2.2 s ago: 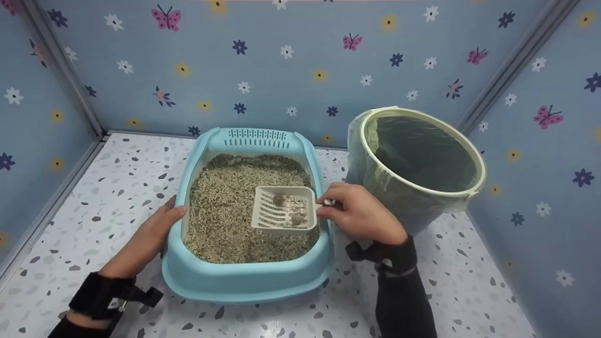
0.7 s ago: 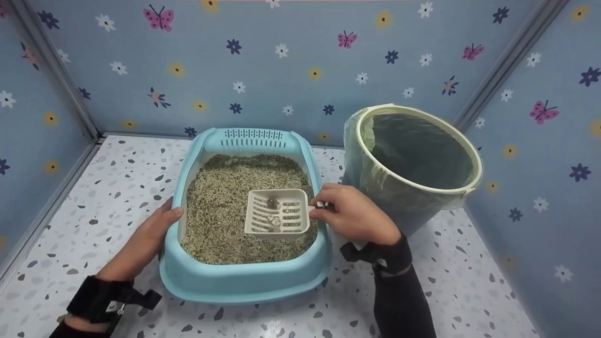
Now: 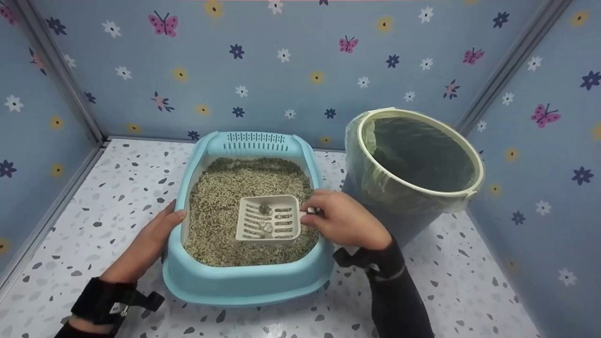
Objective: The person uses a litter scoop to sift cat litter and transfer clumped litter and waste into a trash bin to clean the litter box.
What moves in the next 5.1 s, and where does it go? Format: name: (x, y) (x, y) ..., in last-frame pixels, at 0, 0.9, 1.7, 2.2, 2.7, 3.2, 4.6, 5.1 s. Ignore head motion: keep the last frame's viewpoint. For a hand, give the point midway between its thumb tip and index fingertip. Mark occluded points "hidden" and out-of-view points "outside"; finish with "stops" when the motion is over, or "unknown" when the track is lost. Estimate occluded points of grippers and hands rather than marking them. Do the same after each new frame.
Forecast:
beige slotted litter scoop: (286, 209) (293, 198) (396, 121) (416, 133) (416, 139) (410, 142) (311, 143) (259, 169)
clumps of litter waste: (277, 206) (285, 194) (388, 117) (406, 129) (402, 149) hidden hidden hidden

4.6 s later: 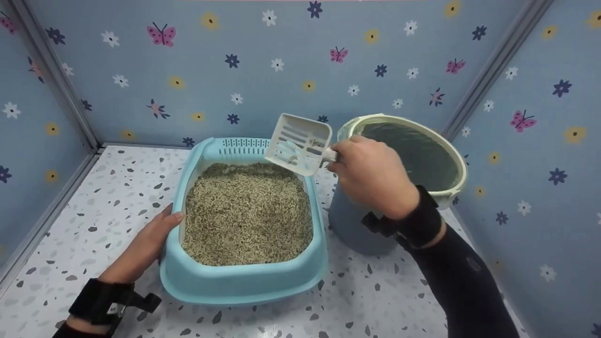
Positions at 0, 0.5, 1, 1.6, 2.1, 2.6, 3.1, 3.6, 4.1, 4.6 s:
beige slotted litter scoop: (304, 146) (255, 173) (246, 174) (247, 189) (249, 190) (252, 196) stops
left hand: (173, 202) (172, 200) (173, 202) (172, 201) (172, 202) (173, 202) (173, 200) (170, 203) (172, 218) (185, 228)
right hand: (324, 158) (278, 181) (266, 183) (262, 199) (267, 209) (263, 204) (279, 169) (307, 186) (311, 199) (309, 208)

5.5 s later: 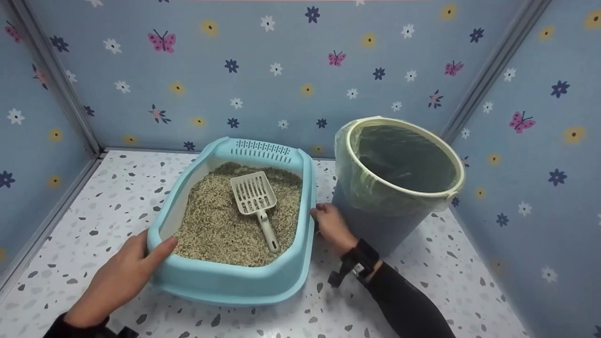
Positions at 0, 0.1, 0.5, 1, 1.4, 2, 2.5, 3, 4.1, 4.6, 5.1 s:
left hand: (164, 228) (163, 227) (143, 216) (138, 220) (137, 229) (132, 220) (144, 229) (141, 226) (141, 224) (129, 219) (131, 221)
right hand: (303, 208) (303, 210) (300, 214) (303, 213) (306, 209) (306, 217) (312, 208) (313, 216) (322, 217) (323, 225) (324, 227)

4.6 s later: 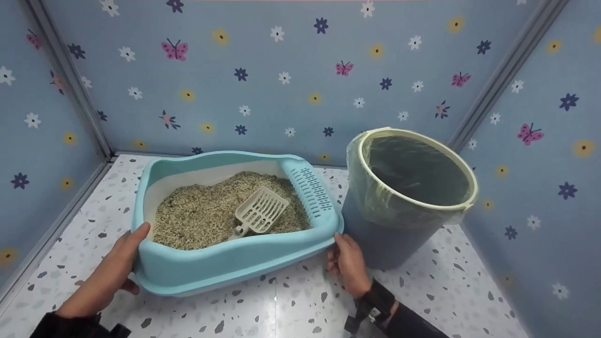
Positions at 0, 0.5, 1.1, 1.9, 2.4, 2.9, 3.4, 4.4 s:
left hand: (136, 221) (138, 223) (145, 228) (144, 219) (145, 233) (147, 227) (151, 225) (166, 221)

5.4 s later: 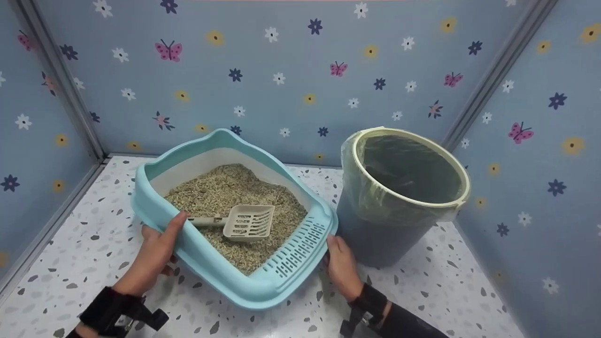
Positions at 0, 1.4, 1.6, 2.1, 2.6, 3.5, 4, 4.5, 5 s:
light blue litter box: (233, 218) (238, 217) (240, 217) (242, 219) (243, 219) stops
left hand: (165, 215) (174, 211) (173, 208) (174, 209) (175, 217) (176, 217) (179, 223) stops

